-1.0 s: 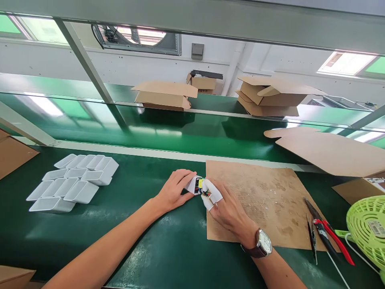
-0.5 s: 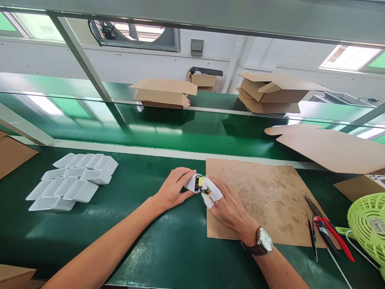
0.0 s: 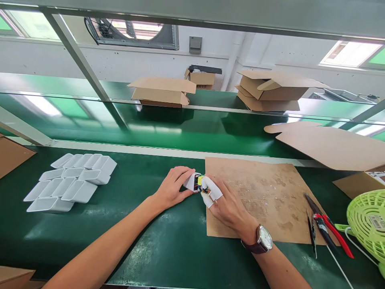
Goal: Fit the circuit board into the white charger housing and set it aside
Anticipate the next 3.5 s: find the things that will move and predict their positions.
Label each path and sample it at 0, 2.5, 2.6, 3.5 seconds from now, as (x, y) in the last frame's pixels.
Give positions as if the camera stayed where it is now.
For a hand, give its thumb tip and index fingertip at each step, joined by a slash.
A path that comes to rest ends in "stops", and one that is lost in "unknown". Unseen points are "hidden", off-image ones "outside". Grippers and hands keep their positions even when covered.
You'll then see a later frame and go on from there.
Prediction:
white charger housing with circuit board and plug cap: (196, 182) (188, 172) (188, 173) (190, 181)
left hand: (196, 187)/(196, 170) (189, 174)/(187, 158) unknown

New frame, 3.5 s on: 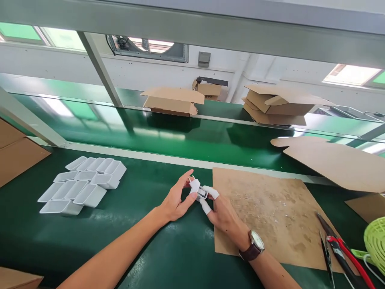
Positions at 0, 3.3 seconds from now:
left hand: (195, 193)/(193, 171) (210, 195)/(194, 167)
right hand: (204, 199)/(199, 188) (216, 188)/(219, 188)

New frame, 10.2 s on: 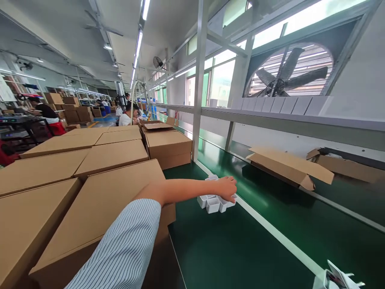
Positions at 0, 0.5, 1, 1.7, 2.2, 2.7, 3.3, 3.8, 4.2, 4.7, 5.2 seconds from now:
empty white charger housing: (227, 201) (242, 217) (243, 219) (291, 248) (264, 224) (246, 217) (233, 202) (231, 198) stops
left hand: (234, 203)/(228, 195) (244, 221)/(236, 217) (240, 230)/(261, 208) (297, 266)/(292, 248) (265, 230)/(264, 218) (278, 259)/(280, 242) (258, 222)/(251, 206) (249, 214)/(242, 199) (250, 214)/(244, 201) (263, 235)/(268, 227) (266, 250)/(274, 238)

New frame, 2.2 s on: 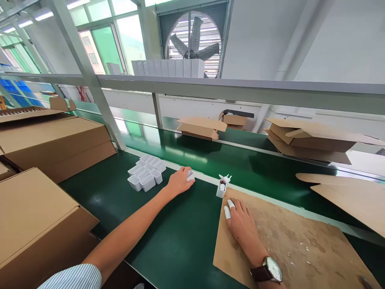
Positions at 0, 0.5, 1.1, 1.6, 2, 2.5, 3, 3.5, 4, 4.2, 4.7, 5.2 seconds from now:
empty white charger housing: (190, 176) (178, 178) (166, 172) (164, 170) (163, 170) (163, 170) (163, 170) (166, 168) (187, 184) (185, 181) (179, 170) (179, 170)
left hand: (191, 179)/(190, 171) (199, 192)/(200, 181) (186, 177)/(181, 168) (179, 175)/(173, 166) (179, 175)/(175, 167) (188, 184)/(191, 176) (191, 192)/(194, 181) (166, 172)/(167, 174) (193, 192)/(190, 176) (187, 185)/(187, 175) (194, 196)/(198, 193) (197, 203)/(200, 185)
right hand: (232, 211)/(227, 201) (231, 211)/(228, 206) (231, 210)/(231, 208) (229, 212)/(228, 209) (229, 210)/(229, 210) (230, 210)/(228, 207) (214, 222)/(215, 226) (217, 219)/(212, 218) (214, 215)/(207, 209) (215, 214)/(208, 209) (216, 213)/(207, 207) (217, 213)/(208, 211)

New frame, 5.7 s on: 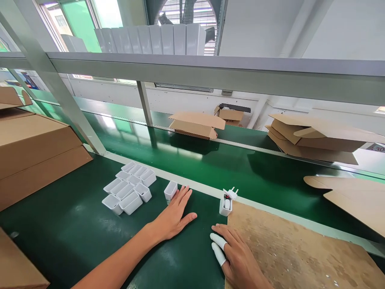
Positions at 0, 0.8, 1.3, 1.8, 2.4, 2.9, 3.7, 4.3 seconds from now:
left hand: (193, 212)/(193, 190) (193, 215)/(198, 204) (200, 232)/(202, 200) (199, 221)/(198, 222) (202, 237)/(209, 229) (201, 237)/(209, 230) (205, 241)/(217, 230) (204, 245)/(211, 242)
right hand: (221, 241)/(211, 239) (222, 242)/(210, 236) (219, 241)/(211, 238) (217, 241)/(210, 235) (216, 245)/(211, 241) (211, 245)/(207, 233) (216, 254)/(209, 257) (215, 259)/(207, 266)

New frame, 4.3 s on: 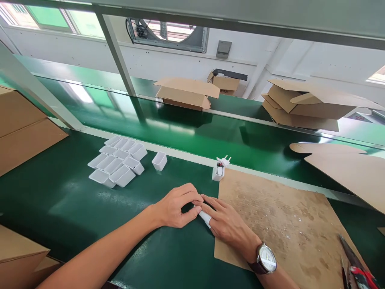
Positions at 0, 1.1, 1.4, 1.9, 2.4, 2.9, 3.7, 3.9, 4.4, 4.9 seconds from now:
left hand: (198, 205)/(205, 202) (199, 204)/(203, 204) (200, 201)/(198, 207) (201, 215)/(208, 191) (199, 210)/(208, 191) (199, 210)/(207, 193) (200, 211)/(211, 193) (200, 211)/(210, 191) (199, 211)/(209, 193) (198, 211)/(207, 198)
right hand: (208, 214)/(201, 219) (204, 214)/(203, 220) (204, 214)/(203, 222) (208, 213)/(198, 206) (204, 213)/(196, 195) (205, 211)/(196, 196) (207, 209)/(200, 204) (207, 210)/(198, 203) (221, 200)/(209, 194) (223, 201)/(215, 205)

